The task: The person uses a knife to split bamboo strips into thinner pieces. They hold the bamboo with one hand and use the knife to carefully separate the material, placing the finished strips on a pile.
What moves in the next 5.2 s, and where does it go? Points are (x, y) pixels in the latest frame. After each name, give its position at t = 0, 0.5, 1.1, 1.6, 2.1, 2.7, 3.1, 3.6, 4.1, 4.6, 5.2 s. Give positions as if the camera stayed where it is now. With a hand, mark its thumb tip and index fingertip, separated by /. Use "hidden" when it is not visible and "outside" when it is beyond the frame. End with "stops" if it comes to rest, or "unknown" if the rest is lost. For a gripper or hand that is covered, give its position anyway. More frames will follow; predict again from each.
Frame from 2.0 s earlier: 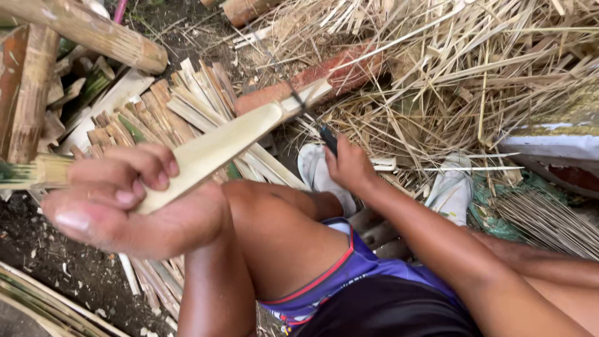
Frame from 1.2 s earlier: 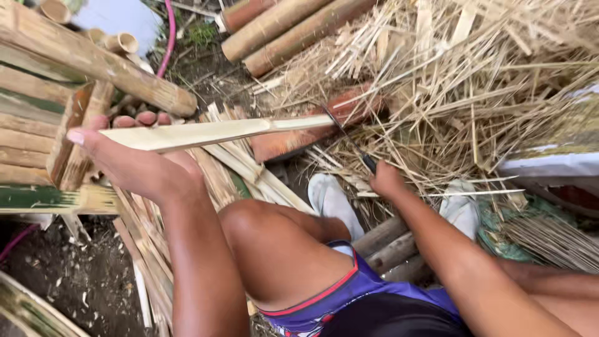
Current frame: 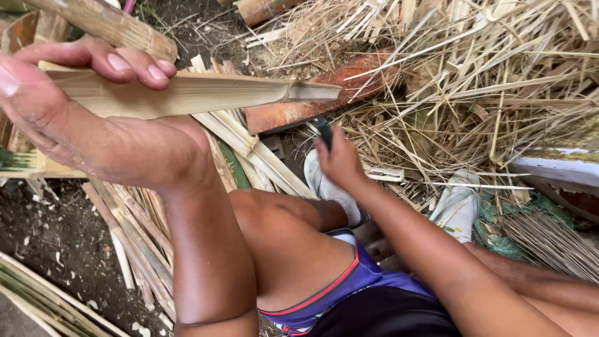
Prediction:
knife with black and blue handle: (309, 101) (310, 117) (344, 94) (323, 104) (344, 113) (314, 114) (320, 112) (371, 113) (504, 76) (385, 141) (293, 163)
pale flat bamboo strip: (211, 93) (237, 103) (216, 123) (200, 103) (155, 142) (120, 134) (135, 131) (241, 92) (339, 94) (289, 113) (264, 180)
left hand: outside/(88, 81) (75, 88)/(140, 81) (98, 101)/(135, 83) (114, 117)/(113, 60) (189, 168)/(186, 121) (142, 126)/(131, 91) (160, 128)/(161, 108) (168, 111)/(143, 46) (331, 26)/(330, 22) (238, 64)/(238, 60) (175, 225)/(175, 220)
right hand: (320, 143)/(330, 139) (343, 187)/(351, 178) (353, 144)/(362, 146) (344, 174)/(353, 170) (348, 156)/(356, 156) (339, 191)/(348, 183) (333, 174)/(345, 167) (376, 144)/(385, 143) (460, 129)/(460, 135) (383, 167)/(394, 150) (336, 193)/(341, 179)

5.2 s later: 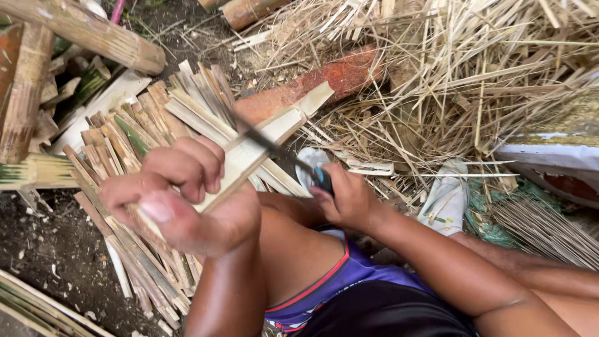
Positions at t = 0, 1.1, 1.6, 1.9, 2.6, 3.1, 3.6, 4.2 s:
knife with black and blue handle: (279, 152) (315, 123) (331, 98) (348, 107) (343, 113) (308, 85) (319, 93) (332, 90)
pale flat bamboo strip: (245, 154) (253, 159) (223, 154) (187, 77) (170, 82) (184, 78) (178, 76) (210, 81)
left hand: (164, 193)/(164, 193) (170, 235)/(167, 222) (100, 270)/(118, 198) (38, 53)/(113, 39) outside/(92, 49) (9, 44)/(121, 54) (73, 64)/(94, 41) (102, 63)/(119, 55)
right hand: (321, 179)/(326, 166) (322, 153)/(335, 148) (350, 131)/(362, 128) (358, 145)/(369, 136) (344, 135)/(355, 136) (325, 131)/(336, 125) (341, 146)/(352, 148) (344, 138)/(355, 138)

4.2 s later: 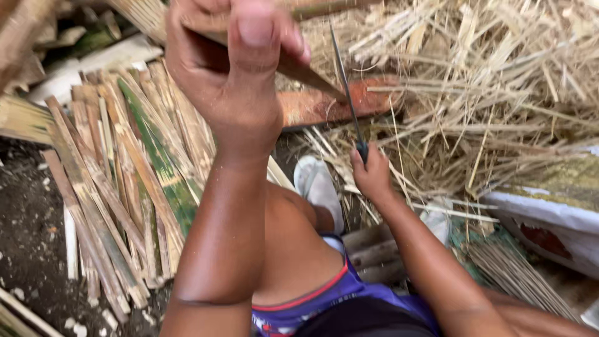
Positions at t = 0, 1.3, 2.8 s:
pale flat bamboo strip: (290, 67) (236, 138) hidden
left hand: (253, 22)/(245, 20) (168, 107)/(148, 100) (238, 141)/(230, 130)
right hand: (354, 153)/(363, 154) (361, 174)/(370, 177) (366, 185)/(371, 177)

